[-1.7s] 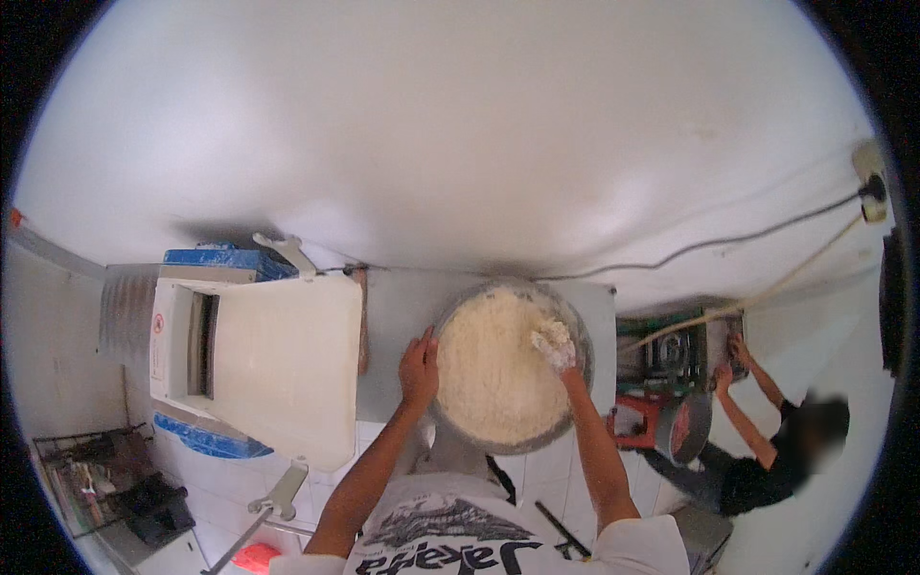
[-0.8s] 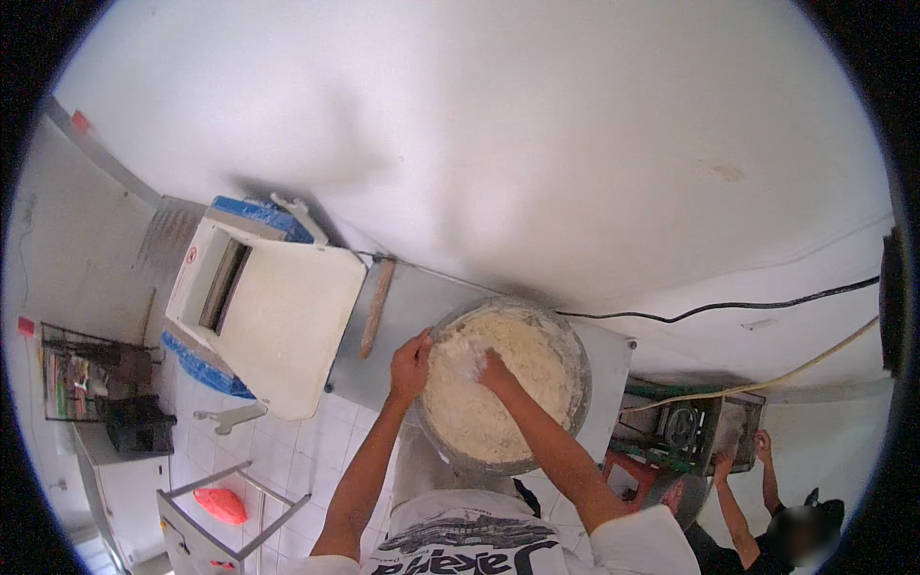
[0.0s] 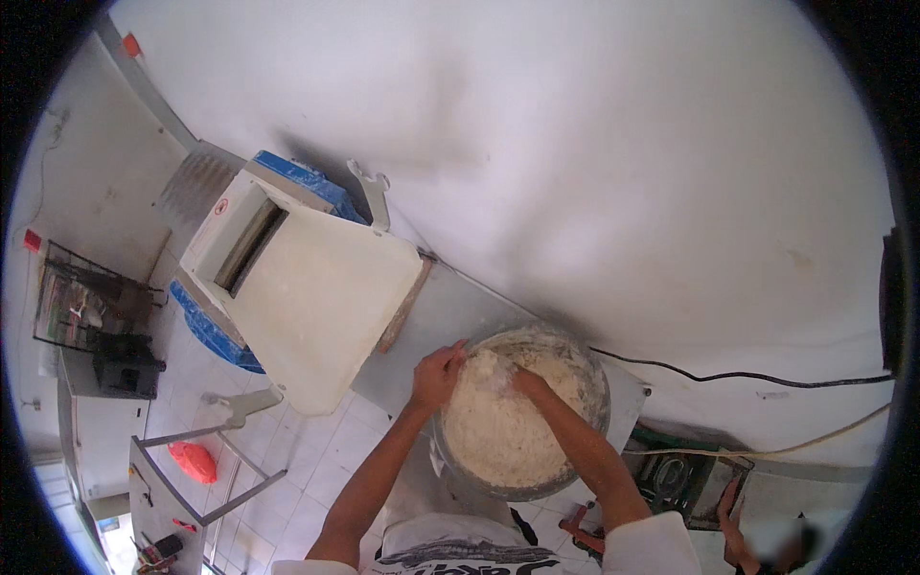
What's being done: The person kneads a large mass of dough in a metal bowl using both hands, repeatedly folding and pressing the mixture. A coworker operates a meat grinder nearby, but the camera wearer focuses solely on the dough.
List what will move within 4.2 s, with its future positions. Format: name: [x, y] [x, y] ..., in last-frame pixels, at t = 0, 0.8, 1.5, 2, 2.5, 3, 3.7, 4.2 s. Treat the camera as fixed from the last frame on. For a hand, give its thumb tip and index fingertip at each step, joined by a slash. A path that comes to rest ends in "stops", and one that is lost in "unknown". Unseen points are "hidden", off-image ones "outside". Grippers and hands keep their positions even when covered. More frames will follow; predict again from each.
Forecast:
left hand: [461, 351]/[463, 338] [455, 345]/[459, 338] [449, 349]/[451, 341] [473, 365]/[477, 348] [464, 352]/[466, 339] [461, 352]/[462, 338] [459, 354]/[459, 340] [451, 393]/[445, 378]
right hand: [493, 382]/[494, 363] [457, 389]/[461, 365] [495, 346]/[508, 328] [470, 373]/[473, 357] [506, 351]/[510, 339] [550, 420]/[557, 402] [510, 418]/[521, 397] [530, 374]/[538, 362]

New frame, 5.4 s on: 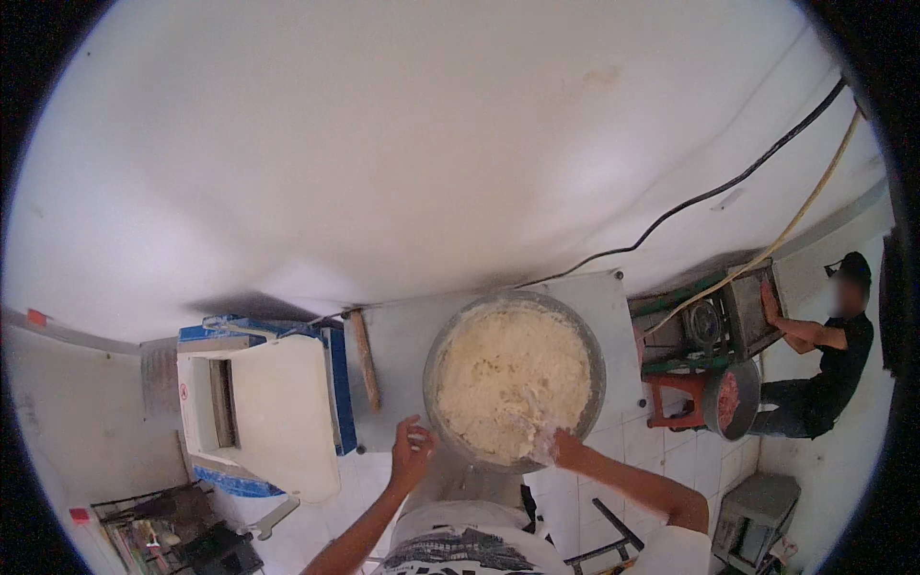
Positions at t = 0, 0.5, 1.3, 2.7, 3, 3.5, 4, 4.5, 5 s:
left hand: [430, 435]/[416, 419] [429, 374]/[423, 366] [436, 366]/[431, 361] [417, 394]/[412, 384] [431, 379]/[427, 368] [428, 377]/[423, 367] [423, 377]/[418, 370] [427, 373]/[422, 363] [432, 371]/[420, 359]
right hand: [531, 444]/[522, 421] [542, 339]/[543, 327] [556, 377]/[561, 364] [484, 385]/[481, 369] [538, 398]/[536, 381] [489, 396]/[485, 384] [540, 357]/[538, 343] [521, 444]/[515, 433] [490, 357]/[477, 346]

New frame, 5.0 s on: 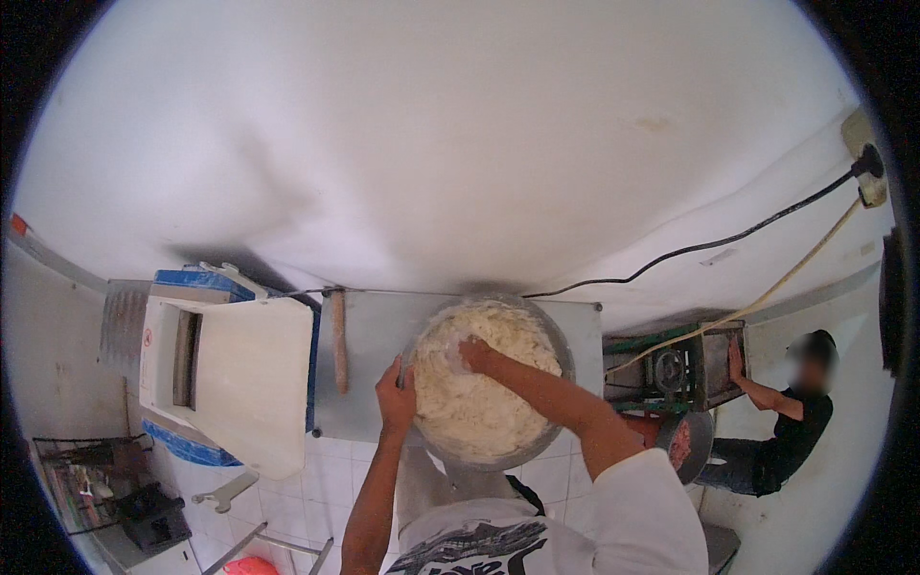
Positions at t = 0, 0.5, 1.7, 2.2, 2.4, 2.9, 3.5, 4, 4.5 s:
left hand: [409, 368]/[399, 354] [411, 373]/[401, 361] [418, 345]/[416, 332] [416, 346]/[414, 330] [417, 348]/[415, 333] [426, 350]/[425, 336] [403, 347]/[401, 331] [402, 368]/[396, 355] [404, 376]/[398, 361]
right hand: [462, 368]/[451, 355] [502, 345]/[506, 325] [492, 421]/[486, 398] [473, 362]/[472, 349] [503, 361]/[508, 348] [499, 348]/[507, 335] [487, 406]/[486, 394] [488, 356]/[495, 342] [497, 438]/[504, 416]

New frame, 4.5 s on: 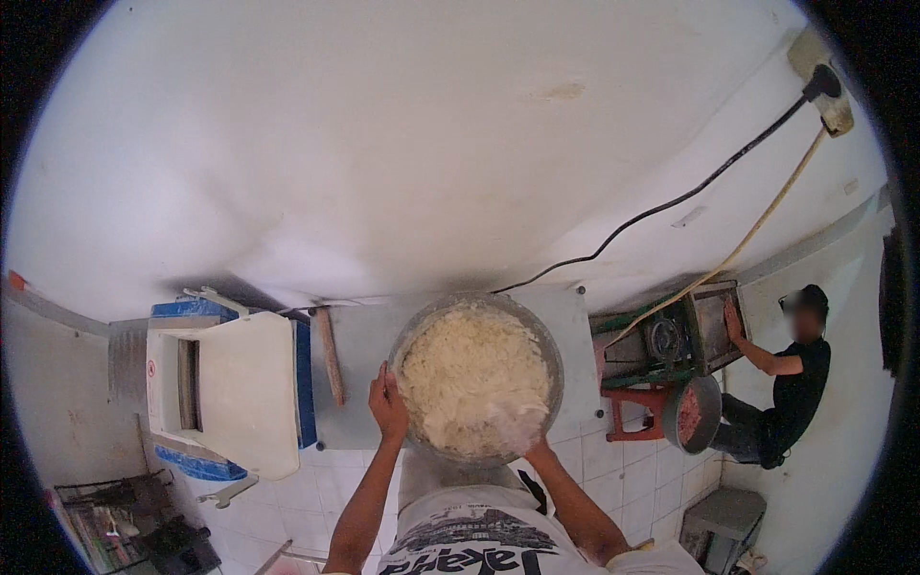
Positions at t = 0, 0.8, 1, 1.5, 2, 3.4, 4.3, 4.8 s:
large metal bowl: [477, 378] [471, 368] [480, 367] [478, 363] [471, 367] [467, 369] stops
mass of pale dough: [474, 378] [463, 374] [473, 374] [463, 377] [471, 379] [482, 360] [484, 372] [487, 373]
left hand: [391, 377]/[385, 364] [383, 392]/[374, 382] [389, 372]/[382, 364] [394, 381]/[389, 375] [396, 390]/[394, 384] [400, 342]/[400, 338] [399, 355]/[392, 346] [400, 362]/[394, 354]
right hand: [491, 427]/[495, 405] [446, 434]/[445, 415] [472, 429]/[477, 404] [476, 344]/[487, 327] [480, 396]/[486, 376] [521, 411]/[516, 401] [446, 340]/[440, 329] [506, 401]/[500, 387]

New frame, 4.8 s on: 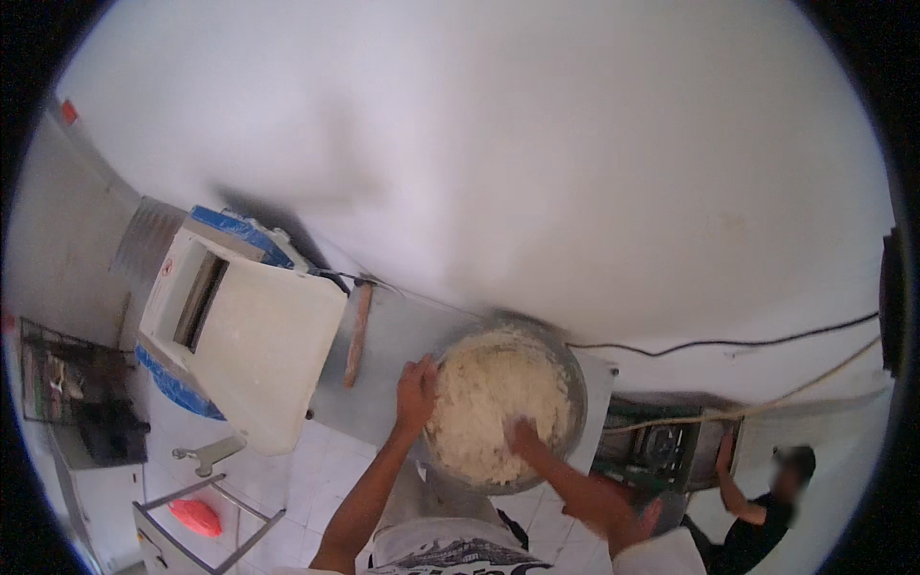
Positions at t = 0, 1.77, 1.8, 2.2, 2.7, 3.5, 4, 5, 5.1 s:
large metal bowl: [505, 405] [530, 428] [530, 428] [514, 411] [512, 406] [515, 406] [506, 404] [495, 414] [501, 423]
mass of pale dough: [499, 408] [501, 391] [476, 390] [486, 394] [498, 397] [495, 395] [489, 391] [482, 397] [490, 408]
left hand: [432, 368]/[427, 356] [462, 447]/[475, 436] [453, 444]/[463, 431] [422, 356]/[419, 348] [430, 356]/[434, 347] [425, 354]/[430, 351] [406, 348]/[418, 346] [397, 389]/[400, 393] [401, 421]/[406, 424]
right hand: [505, 442]/[505, 425] [483, 426]/[484, 410] [473, 435]/[472, 420] [533, 399]/[536, 380] [468, 364]/[465, 349] [453, 370]/[457, 351] [439, 387]/[440, 372] [462, 453]/[461, 439] [485, 464]/[486, 448]

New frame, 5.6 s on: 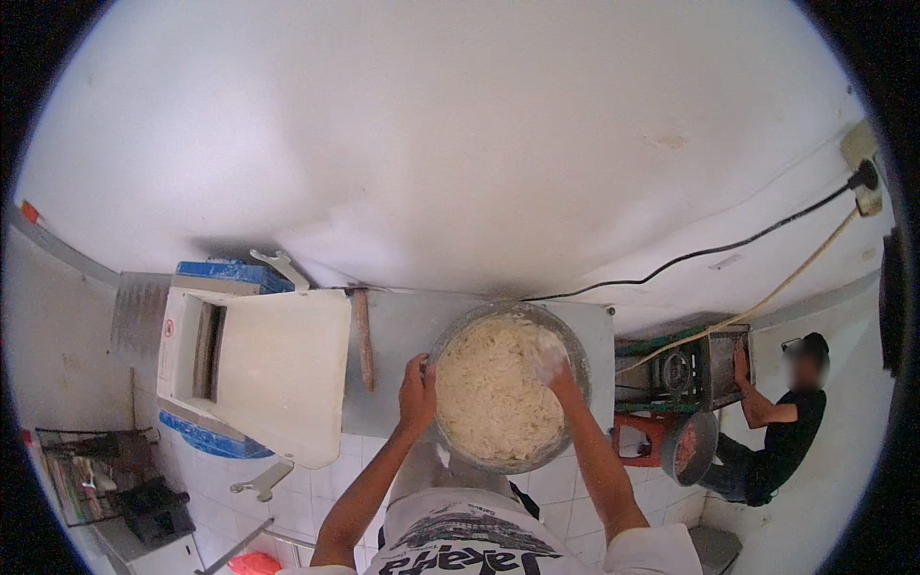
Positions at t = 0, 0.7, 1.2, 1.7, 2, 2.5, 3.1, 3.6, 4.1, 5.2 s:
large metal bowl: [510, 387] [511, 372] [506, 372] [507, 382] [502, 374] [513, 372] [505, 379] [487, 384] [496, 392] [520, 376]
left hand: [430, 368]/[426, 357] [425, 372]/[421, 363] [419, 371]/[414, 364] [431, 369]/[427, 361] [426, 372]/[424, 364] [428, 371]/[425, 364] [430, 388]/[423, 379] [424, 356]/[416, 348] [424, 391]/[415, 383] [418, 366]/[420, 366]
right hand: [534, 364]/[537, 347] [521, 359]/[524, 341] [474, 444]/[472, 422] [522, 407]/[525, 396] [525, 344]/[523, 338] [487, 374]/[485, 364] [500, 355]/[500, 346] [472, 427]/[476, 416] [504, 438]/[505, 426] [498, 428]/[507, 411]

